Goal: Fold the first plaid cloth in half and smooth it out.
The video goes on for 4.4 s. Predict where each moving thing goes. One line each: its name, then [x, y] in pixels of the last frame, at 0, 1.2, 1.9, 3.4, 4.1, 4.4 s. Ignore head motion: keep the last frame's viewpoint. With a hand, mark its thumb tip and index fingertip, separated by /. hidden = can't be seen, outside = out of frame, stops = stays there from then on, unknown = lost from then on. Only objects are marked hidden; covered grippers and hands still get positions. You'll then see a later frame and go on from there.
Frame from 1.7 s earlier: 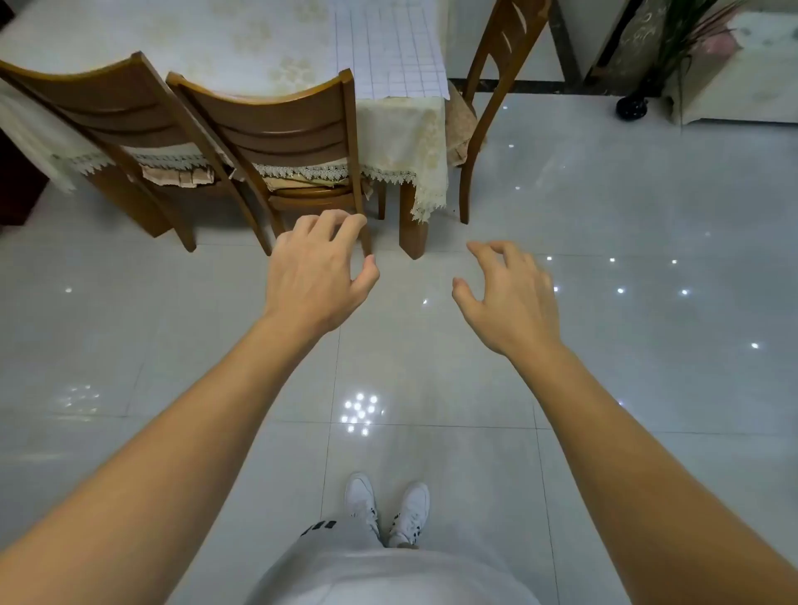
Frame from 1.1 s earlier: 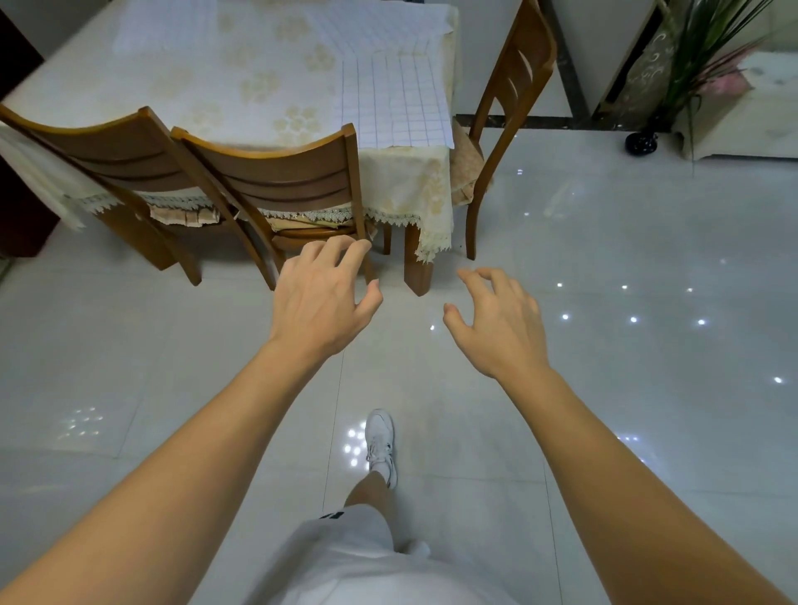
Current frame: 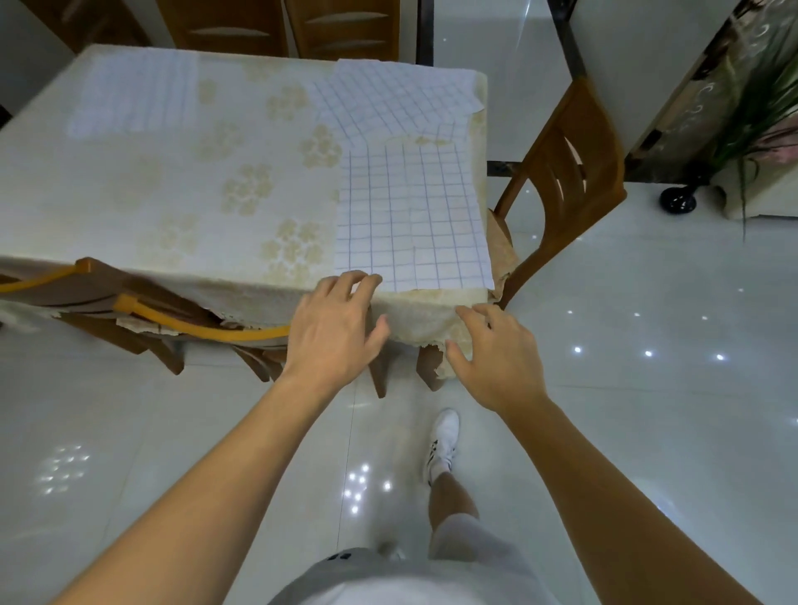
white plaid cloth: [410, 210] [408, 214] [409, 219] [395, 226] [394, 227] [398, 232]
left hand: [379, 317]/[370, 282] [406, 292]/[409, 263] [395, 291]/[405, 271] [336, 287]/[352, 269] [336, 217]/[345, 217] [349, 182]/[353, 185]
right hand: [451, 342]/[461, 313] [427, 287]/[426, 266] [420, 289]/[418, 272] [450, 309]/[430, 273] [447, 233]/[436, 217] [446, 194]/[437, 178]

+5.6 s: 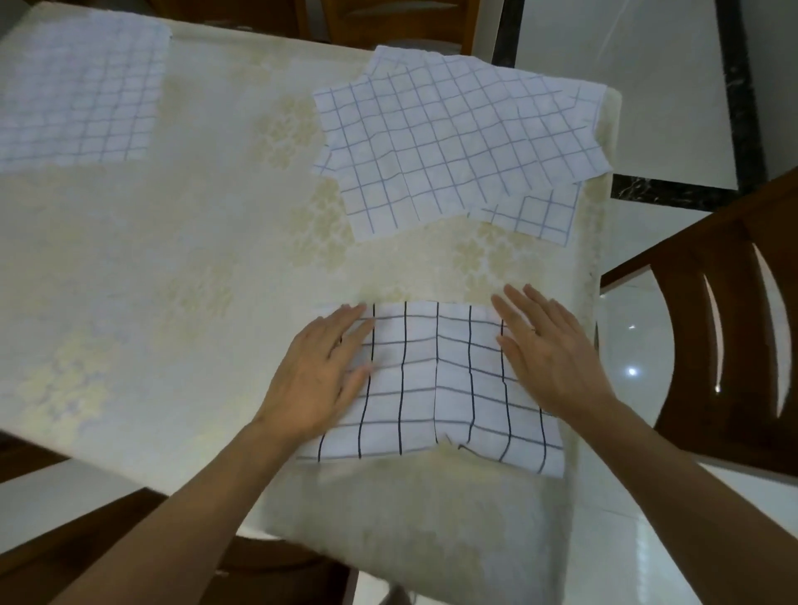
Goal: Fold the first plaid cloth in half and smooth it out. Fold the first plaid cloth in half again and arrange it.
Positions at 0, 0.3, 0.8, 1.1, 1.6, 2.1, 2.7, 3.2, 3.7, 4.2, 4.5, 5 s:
white plaid cloth: [435, 380] [432, 385] [430, 379] [430, 396] [431, 396] [428, 394] [424, 395] [422, 396] [434, 392] [420, 393] stops
left hand: [365, 360]/[365, 323] [373, 469]/[369, 397] [342, 444]/[355, 393] [342, 467]/[346, 405] [430, 389]/[432, 341] [406, 385]/[388, 333] [367, 407]/[345, 360] [354, 407]/[319, 373] [328, 438]/[291, 426] [302, 418]/[279, 417] [302, 408]/[282, 411] [304, 407]/[290, 404]
right hand: [505, 336]/[503, 299] [474, 466]/[487, 402] [532, 458]/[530, 408] [532, 479]/[536, 426] [448, 384]/[464, 340] [474, 375]/[493, 327] [497, 421]/[514, 369] [441, 376]/[431, 338] [360, 353]/[329, 346] [313, 376]/[293, 372] [306, 388]/[287, 380] [309, 389]/[298, 389]

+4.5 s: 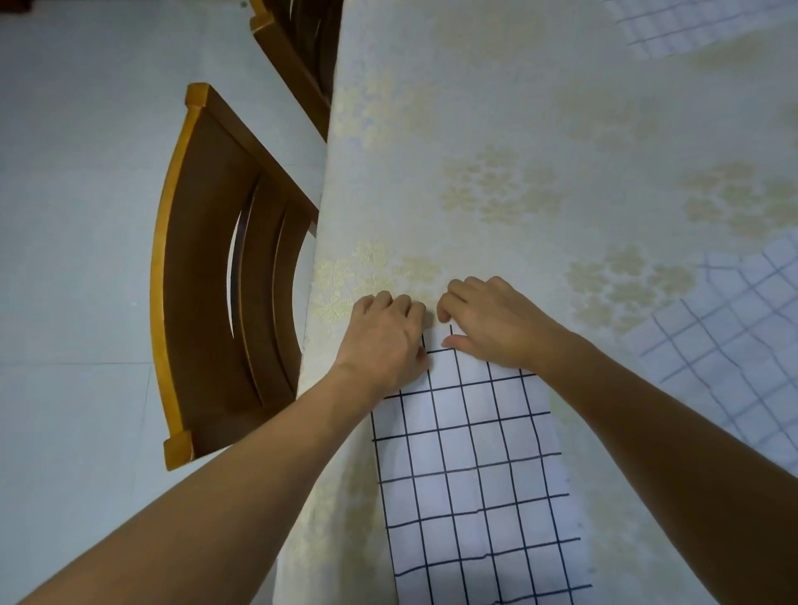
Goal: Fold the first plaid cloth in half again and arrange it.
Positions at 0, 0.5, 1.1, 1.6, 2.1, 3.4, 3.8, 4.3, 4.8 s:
white plaid cloth: [474, 468] [474, 465] [453, 431] [441, 441] [436, 468] [428, 455] stops
left hand: [423, 342]/[413, 320] [425, 344]/[423, 325] [417, 297]/[419, 276] [388, 344]/[399, 337] [359, 507]/[381, 499] [428, 435]/[422, 376] [413, 446]/[406, 380] [414, 479]/[411, 409] [418, 457]/[414, 390]
right hand: [443, 338]/[444, 315] [444, 344]/[438, 328] [460, 303]/[466, 303] [497, 346]/[488, 358] [487, 512]/[469, 496] [429, 428]/[451, 377] [466, 438]/[509, 383] [458, 465]/[499, 407] [446, 450]/[483, 392]

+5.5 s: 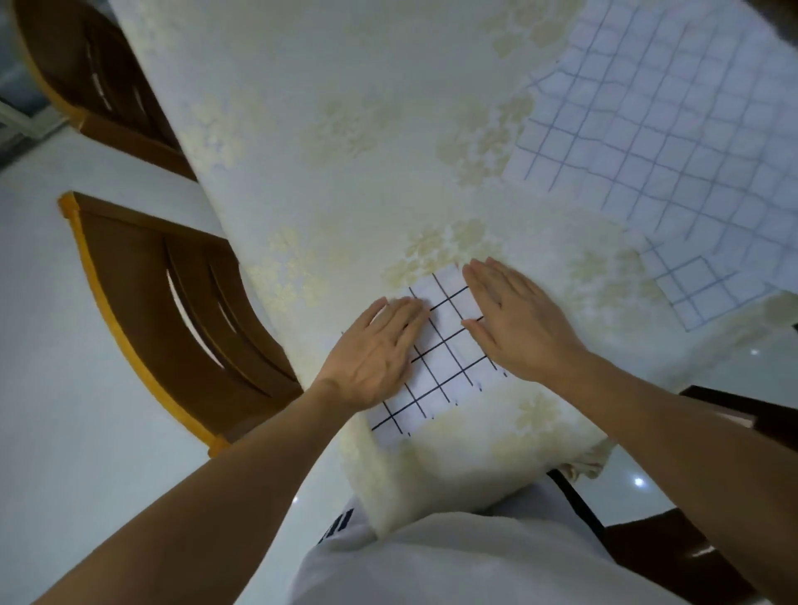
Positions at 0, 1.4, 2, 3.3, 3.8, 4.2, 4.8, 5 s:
white plaid cloth: [436, 353] [419, 356] [452, 349] [446, 360] stops
left hand: [408, 353]/[420, 308] [466, 305]/[471, 298] [486, 289]/[496, 290] [387, 371]/[416, 363] [425, 366]/[445, 348] [452, 359]/[463, 316] [420, 354]/[422, 300] [415, 344]/[416, 295]
right hand: [470, 315]/[477, 272] [478, 326]/[505, 327] [525, 309]/[531, 308] [468, 419]/[464, 391] [477, 397]/[478, 384] [456, 355]/[485, 325] [473, 374]/[525, 343] [483, 374]/[531, 344]

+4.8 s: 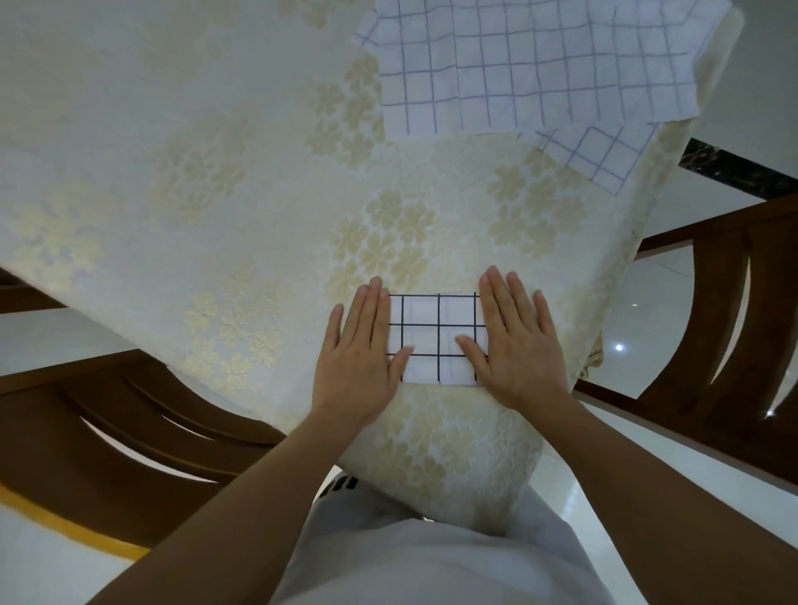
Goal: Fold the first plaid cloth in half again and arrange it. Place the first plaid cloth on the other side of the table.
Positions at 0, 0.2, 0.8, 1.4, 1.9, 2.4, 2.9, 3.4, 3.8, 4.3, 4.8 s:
white plaid cloth: [436, 338] [436, 338] [435, 338] [434, 338] [443, 334] [470, 379] [478, 451] outside outside outside outside
left hand: [406, 345]/[378, 294] [396, 338]/[370, 292] [367, 325]/[360, 330] [370, 325]/[370, 333] [371, 323]/[368, 332] [380, 345]/[384, 376] [369, 455]/[387, 478] outside outside outside outside
right hand: [464, 334]/[493, 280] [474, 330]/[499, 278] [496, 319]/[511, 326] [480, 322]/[488, 336] [506, 320]/[511, 323] [547, 350]/[554, 397] [556, 391]/[553, 430] [418, 545]/[447, 557] outside outside outside

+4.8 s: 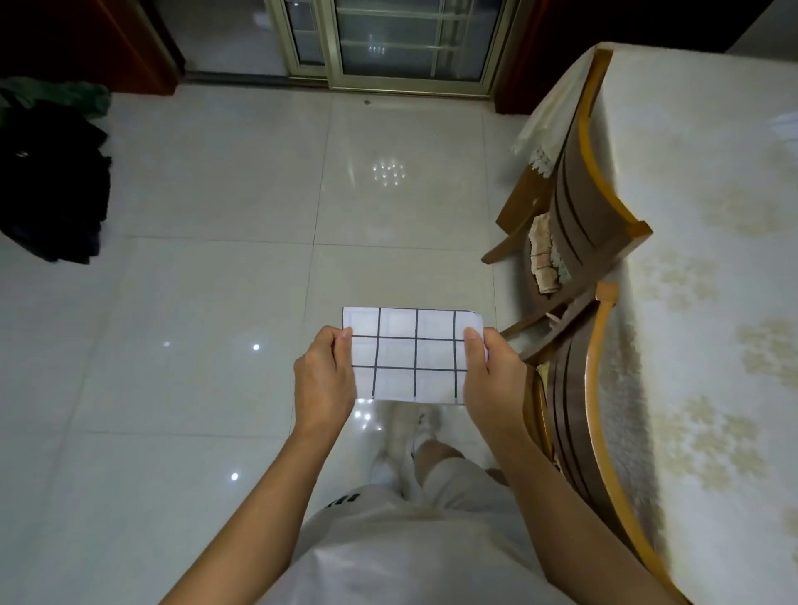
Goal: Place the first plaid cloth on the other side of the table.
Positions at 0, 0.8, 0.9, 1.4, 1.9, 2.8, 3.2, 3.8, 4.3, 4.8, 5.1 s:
white plaid cloth: [411, 355] [440, 112] [441, 99] [426, 28] outside outside [684, 29] [668, 81] [661, 93] [660, 96] [665, 89]
left hand: [343, 329]/[349, 358] [387, 97]/[390, 119] [390, 83]/[394, 102] [384, 14]/[385, 26] outside outside [682, 4]/[668, 9] [665, 63]/[663, 63] [664, 71]/[662, 70] [659, 78]/[658, 70] [675, 64]/[667, 62]
right hand: [474, 332]/[475, 366] [486, 99]/[485, 124] [486, 89]/[486, 109] [468, 24]/[463, 41] outside [694, 20]/[672, 32] [709, 60]/[687, 69] [686, 110]/[673, 116] [675, 125]/[663, 135] [673, 130]/[665, 135] [690, 122]/[691, 132]

